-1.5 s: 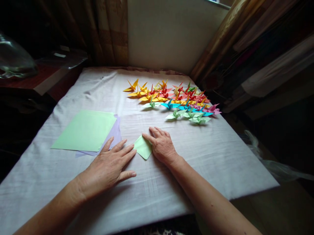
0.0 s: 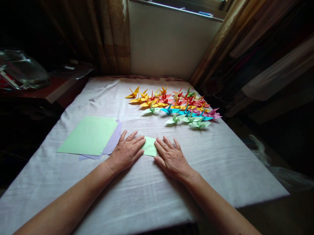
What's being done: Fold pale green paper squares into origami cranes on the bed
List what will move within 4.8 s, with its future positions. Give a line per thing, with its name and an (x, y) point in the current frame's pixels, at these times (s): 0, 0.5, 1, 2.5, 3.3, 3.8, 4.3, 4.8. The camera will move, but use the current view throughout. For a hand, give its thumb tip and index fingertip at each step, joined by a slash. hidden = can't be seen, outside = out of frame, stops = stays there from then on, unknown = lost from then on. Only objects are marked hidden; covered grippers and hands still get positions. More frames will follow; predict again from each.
left hand: (143, 149)/(146, 141) (145, 163)/(149, 158) (143, 158)/(148, 153) (142, 148)/(141, 149) (142, 149)/(141, 151) (142, 148)/(140, 150) (143, 149)/(145, 150) (141, 149)/(144, 150)
right hand: (155, 157)/(154, 143) (154, 164)/(150, 151) (156, 155)/(155, 142) (155, 152)/(152, 146) (154, 145)/(156, 148) (154, 145)/(156, 147) (154, 145)/(153, 146) (154, 147)/(153, 147)

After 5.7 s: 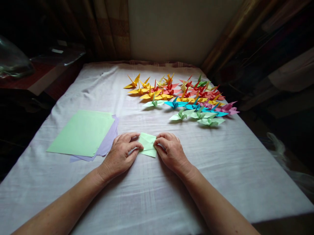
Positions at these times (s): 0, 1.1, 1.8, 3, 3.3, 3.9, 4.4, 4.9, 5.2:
folded pale green paper: (148, 145) (153, 147) (155, 147) stops
left hand: (136, 148)/(142, 149) (147, 153)/(148, 153) (150, 158)/(150, 154) (151, 159)/(150, 154) (150, 154)/(150, 153) (149, 150)/(149, 152) (151, 147)/(150, 148) (150, 151)/(150, 149) (151, 146)/(149, 148)
right hand: (157, 145)/(155, 146) (150, 159)/(153, 144) (161, 160)/(158, 147) (164, 154)/(160, 148) (164, 155)/(160, 148) (164, 155)/(160, 148) (163, 154)/(160, 149) (164, 152)/(160, 148) (164, 151)/(161, 148)

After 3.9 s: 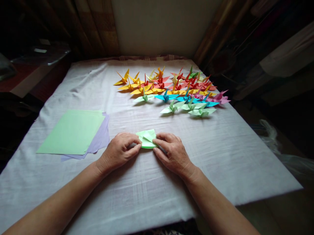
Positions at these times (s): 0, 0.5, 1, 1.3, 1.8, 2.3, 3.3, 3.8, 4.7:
left hand: (140, 144)/(140, 146) (142, 141)/(141, 143) (141, 145)/(141, 143) (142, 140)/(140, 143) (141, 140)/(138, 144) (141, 141)/(146, 139) (142, 141)/(147, 140) (142, 141)/(146, 139) (138, 150)/(144, 143)
right hand: (156, 148)/(151, 142) (154, 147)/(152, 142) (155, 145)/(152, 142) (156, 144)/(153, 142) (155, 143)/(153, 142) (156, 143)/(152, 142) (160, 161)/(157, 148) (146, 160)/(145, 141) (151, 151)/(150, 143)

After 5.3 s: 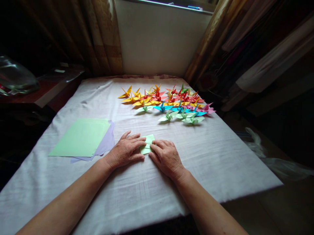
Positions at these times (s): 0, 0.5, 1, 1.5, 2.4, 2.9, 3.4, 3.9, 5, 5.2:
folded pale green paper: (148, 144) (148, 142) (144, 146) (147, 142) (145, 141) (146, 141) (145, 140) stops
left hand: (144, 158)/(146, 146) (141, 147)/(145, 145) (140, 140)/(141, 137) (142, 151)/(146, 146) (143, 152)/(145, 148) (146, 154)/(144, 147) (143, 149)/(141, 150) (141, 146)/(141, 146) (142, 145)/(144, 144) (141, 145)/(144, 144)
right hand: (149, 152)/(149, 147) (151, 144)/(152, 147) (150, 145)/(147, 140) (152, 139)/(150, 133) (152, 143)/(149, 142) (151, 146)/(148, 141) (151, 147)/(149, 143) (152, 142)/(151, 143) (148, 142)/(152, 141) (148, 142)/(152, 141)

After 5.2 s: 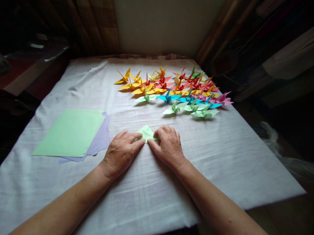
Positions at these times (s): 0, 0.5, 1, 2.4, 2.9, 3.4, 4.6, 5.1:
folded pale green paper: (146, 134) (144, 136) (145, 134) (146, 138) stops
left hand: (141, 144)/(145, 141) (132, 146)/(136, 144) (142, 153)/(145, 147) (140, 153)/(147, 146) (144, 159)/(147, 149) (144, 164)/(148, 149) (143, 164)/(149, 151) (140, 165)/(146, 154)
right hand: (150, 139)/(154, 138) (157, 138)/(155, 139) (157, 138)/(154, 135) (157, 136)/(148, 136) (154, 146)/(152, 148) (156, 141)/(154, 141) (154, 138)/(154, 139) (154, 137)/(154, 138)

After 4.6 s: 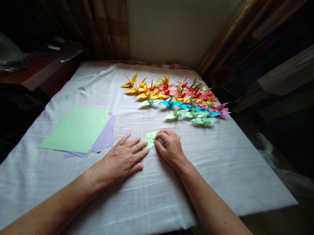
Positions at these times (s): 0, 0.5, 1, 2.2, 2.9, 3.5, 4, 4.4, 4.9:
folded pale green paper: (151, 140) (150, 141) (150, 141) (152, 143) (144, 143) (142, 140) stops
right hand: (156, 140)/(156, 141) (156, 139)/(155, 140) (159, 138)/(153, 133) (163, 144)/(155, 141) (150, 148)/(147, 144) (146, 147)/(147, 147) (147, 142)/(149, 145) (148, 140)/(149, 143) (143, 146)/(148, 142)

